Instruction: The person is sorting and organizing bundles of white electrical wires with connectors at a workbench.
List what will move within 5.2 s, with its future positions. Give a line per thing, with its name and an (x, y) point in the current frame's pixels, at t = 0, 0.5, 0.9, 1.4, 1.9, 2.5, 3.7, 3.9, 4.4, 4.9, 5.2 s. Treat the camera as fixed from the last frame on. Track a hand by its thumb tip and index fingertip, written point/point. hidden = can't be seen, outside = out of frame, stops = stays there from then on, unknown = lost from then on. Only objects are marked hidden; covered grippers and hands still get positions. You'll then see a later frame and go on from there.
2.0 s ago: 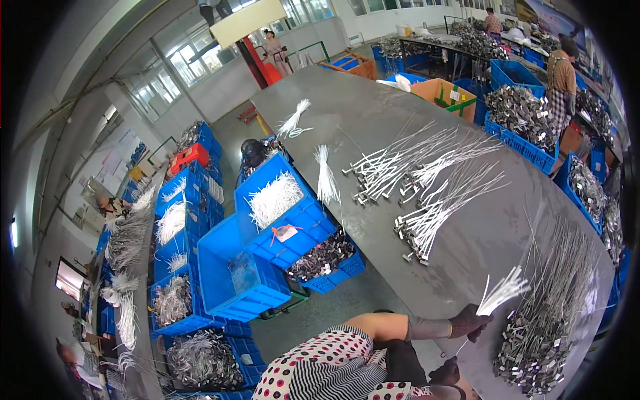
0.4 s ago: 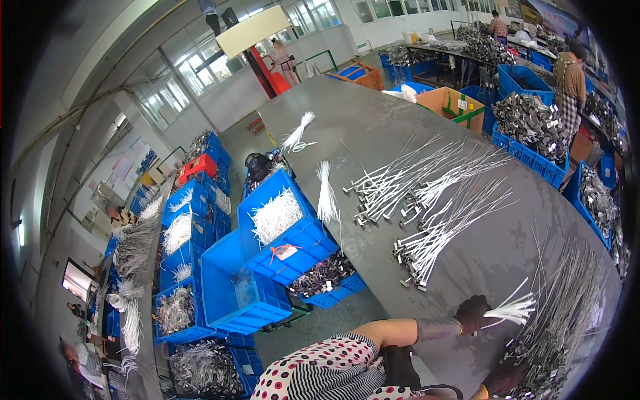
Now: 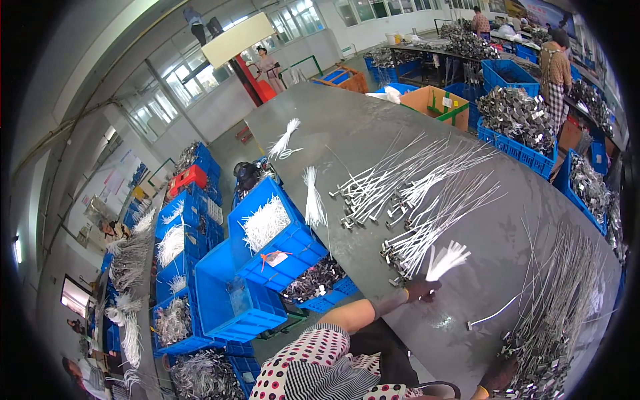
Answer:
bundle of white sleeves: (443, 264) (426, 252) (452, 279) (461, 303) (471, 345) (482, 364) (476, 347) (477, 331) (467, 316) (480, 362) (487, 360)
wire with metal connector: hidden hidden hidden hidden (522, 360) (505, 371) outside outside (449, 393) (498, 352) (518, 344)
left hand: (440, 287)/(434, 292) (426, 269)/(423, 273) (433, 311)/(434, 311) (458, 325)/(461, 325) (457, 367)/(460, 367) (464, 387)/(465, 385) (478, 367)/(479, 366) (481, 352)/(483, 350) (473, 337)/(473, 337) (470, 384)/(468, 384) (477, 380)/(476, 378)
right hand: (505, 357)/(514, 356) (517, 359)/(520, 359) (505, 368)/(514, 368) (507, 361)/(506, 367) (483, 389)/(488, 390) (468, 394)/(470, 393) outside outside outside outside (489, 375)/(486, 375)

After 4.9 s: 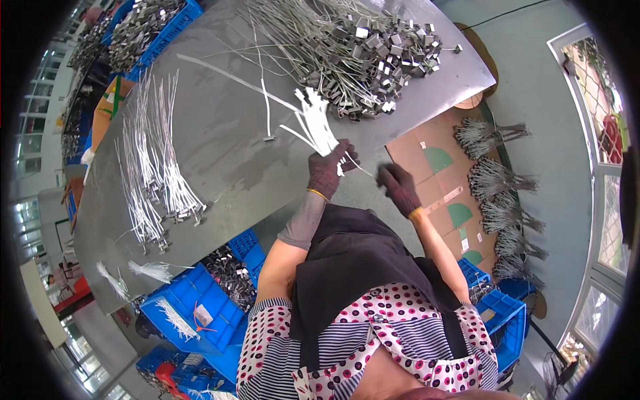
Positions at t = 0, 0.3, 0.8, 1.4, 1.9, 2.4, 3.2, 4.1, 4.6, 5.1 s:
bundle of white sleeves: (319, 128) (321, 119) (287, 110) (336, 132) (348, 124) (331, 120) (359, 130) (321, 121) (326, 118) (308, 124)
wire with metal connector: (298, 110) (304, 83) (245, 93) (229, 108) stops
wire with metal connector: hidden hidden (348, 66) (346, 93) (365, 133) (392, 190) (352, 117) (244, 110) stops
wire with metal connector: hidden hidden hidden hidden hidden hidden hidden (354, 111) (385, 192) (379, 191)
left hand: (344, 143)/(347, 144) (343, 134)/(344, 133) (292, 128)/(288, 131) (360, 150)/(363, 150) (374, 141)/(375, 142) (357, 127)/(361, 129) (376, 154)/(378, 149) (345, 137)/(345, 139) (352, 129)/(355, 128) (340, 138)/(342, 138)
right hand: (384, 172)/(383, 174) (341, 118)/(346, 120) (381, 110)/(383, 103) (375, 130)/(374, 123) (409, 185)/(405, 185) (431, 268)/(431, 272) (400, 177)/(398, 174) (390, 173)/(388, 164) (429, 271)/(426, 267) (430, 244)/(429, 242)

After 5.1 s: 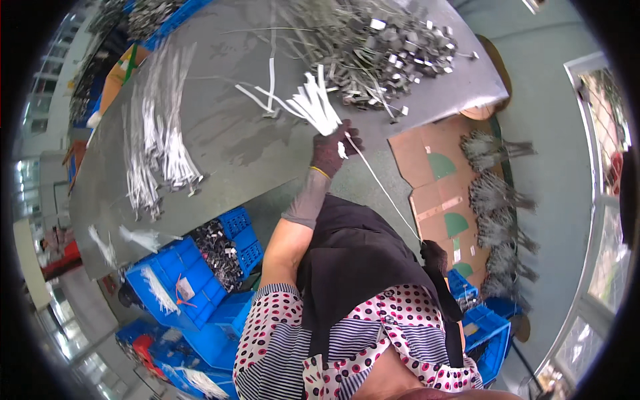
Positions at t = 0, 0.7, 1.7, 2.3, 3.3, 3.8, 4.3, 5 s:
bundle of white sleeves: (320, 106) (269, 112) (251, 123) (309, 121) (293, 94) (250, 87) (302, 177) (344, 123)
wire with metal connector: (380, 184) (356, 171) (346, 177) (335, 138) (289, 58) (252, 50) (259, 71) (259, 71)
wire with metal connector: hidden hidden hidden hidden hidden hidden (363, 71) (359, 137)
left hand: (348, 124)/(351, 125) (302, 111)/(305, 111) (283, 119)/(285, 120) (328, 135)/(336, 130) (319, 109)/(321, 108) (262, 99)/(262, 105) (314, 201)/(323, 201) (368, 138)/(372, 138)
right hand: (423, 248)/(423, 245) (430, 241)/(431, 243) (432, 239)/(434, 241) (394, 187)/(396, 189) (320, 86)/(330, 92) (393, 113)/(400, 104) (398, 120)/(400, 112) (406, 208)/(401, 204)

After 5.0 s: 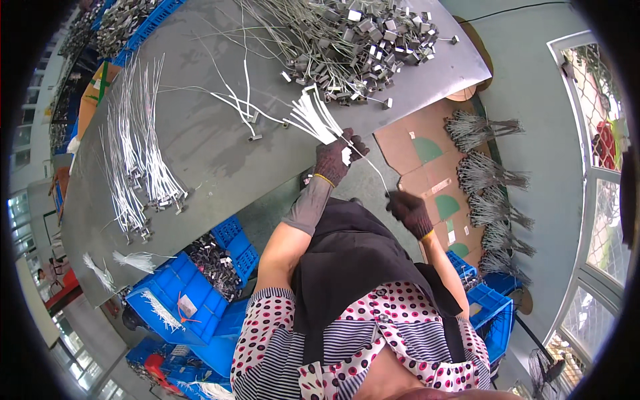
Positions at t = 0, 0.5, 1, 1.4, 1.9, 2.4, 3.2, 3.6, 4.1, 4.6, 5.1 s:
bundle of white sleeves: (320, 122) (280, 123) (318, 126) (287, 102) (268, 100) (287, 110) (311, 111) (303, 120) (298, 113) (273, 99) (269, 98)
wire with metal connector: (338, 135) (375, 178) (350, 147) (299, 105) (262, 68) hidden hidden hidden hidden hidden hidden
wire with metal connector: hidden hidden hidden hidden (333, 70) (341, 75) (380, 170) (369, 171) (311, 99) (288, 93) (248, 87)
left hand: (347, 135)/(351, 134) (314, 115)/(317, 112) (347, 138)/(352, 135) (321, 116)/(325, 117) (293, 111)/(296, 114) (309, 121)/(312, 127) (346, 117)/(348, 117) (338, 130)/(341, 124) (329, 121)/(332, 119) (299, 111)/(301, 113) (287, 111)/(288, 113)
right hand: (395, 201)/(390, 197) (424, 251)/(422, 250) (409, 214)/(405, 214) (381, 170)/(374, 170) (347, 101)/(356, 93) (384, 118)/(382, 113) (428, 254)/(427, 256) (426, 233)/(427, 234) (356, 167)/(351, 165) (345, 138)/(342, 134) (309, 93)/(318, 85)

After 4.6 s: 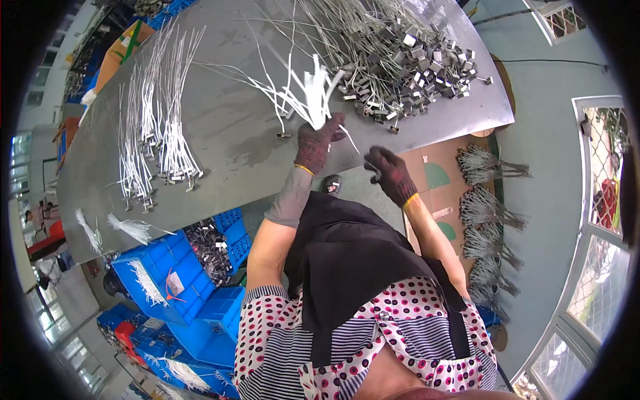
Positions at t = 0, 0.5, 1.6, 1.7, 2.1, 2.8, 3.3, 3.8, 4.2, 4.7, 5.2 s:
bundle of white sleeves: (315, 100) (309, 97) (343, 103) (325, 96) (298, 103) (315, 102) (326, 90) (260, 82) (245, 115) (314, 141) (328, 127)
wire with metal connector: (330, 98) (290, 81) hidden hidden hidden hidden hidden hidden hidden hidden hidden
wire with metal connector: hidden hidden (387, 172) (384, 171) (375, 174) (334, 108) (318, 67) (280, 58) stops
wire with metal connector: hidden hidden hidden hidden hidden hidden hidden hidden hidden (375, 64) (390, 72)
wire with metal connector: hidden hidden hidden hidden hidden hidden hidden hidden hidden (388, 95) (404, 103)
left hand: (338, 118)/(339, 120) (324, 114)/(323, 117) (369, 121)/(373, 122) (355, 109)/(360, 109) (335, 107)/(338, 106) (350, 119)/(354, 119) (342, 110)/(344, 110) (280, 93)/(281, 102) (272, 113)/(282, 107) (337, 158)/(344, 155) (354, 142)/(357, 141)
right hand: (376, 154)/(371, 149) (351, 103)/(360, 97) (412, 259)/(410, 261) (417, 262)/(415, 265) (425, 254)/(424, 259) (383, 172)/(381, 188) (357, 90)/(363, 95) (389, 93)/(388, 86) (395, 95)/(388, 86) (396, 97)/(392, 90) (409, 97)/(406, 92)

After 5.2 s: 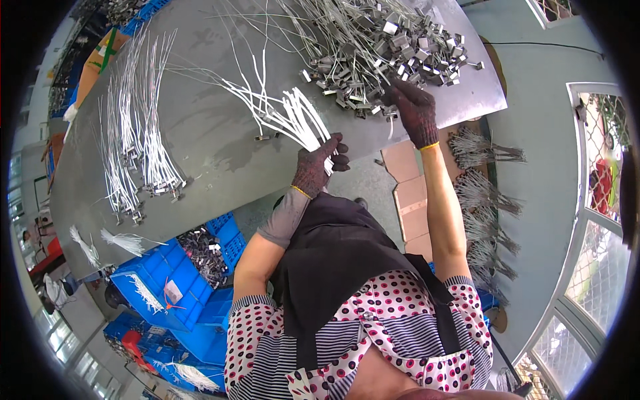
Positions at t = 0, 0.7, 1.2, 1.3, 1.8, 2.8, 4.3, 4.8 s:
bundle of white sleeves: (307, 125) (336, 121) (349, 120) (360, 115) (336, 107) (385, 139) (285, 152) (247, 109)
wire with metal connector: (370, 62) (381, 61) (383, 100) (383, 112) (389, 181) (403, 181) (235, 84) (241, 76)
left hand: (335, 140)/(340, 137) (362, 139)/(363, 138) (378, 140)/(377, 141) (387, 137)/(390, 137) (368, 114)/(372, 116) (389, 166)/(390, 164) (300, 167)/(297, 157) (244, 133)/(238, 136)
right hand: (392, 87)/(389, 82) (390, 104)/(389, 99) (405, 148)/(398, 150) (406, 179)/(397, 183) (419, 256)/(414, 256) (416, 224)/(414, 228) (301, 147)/(292, 162) (296, 130)/(299, 119)

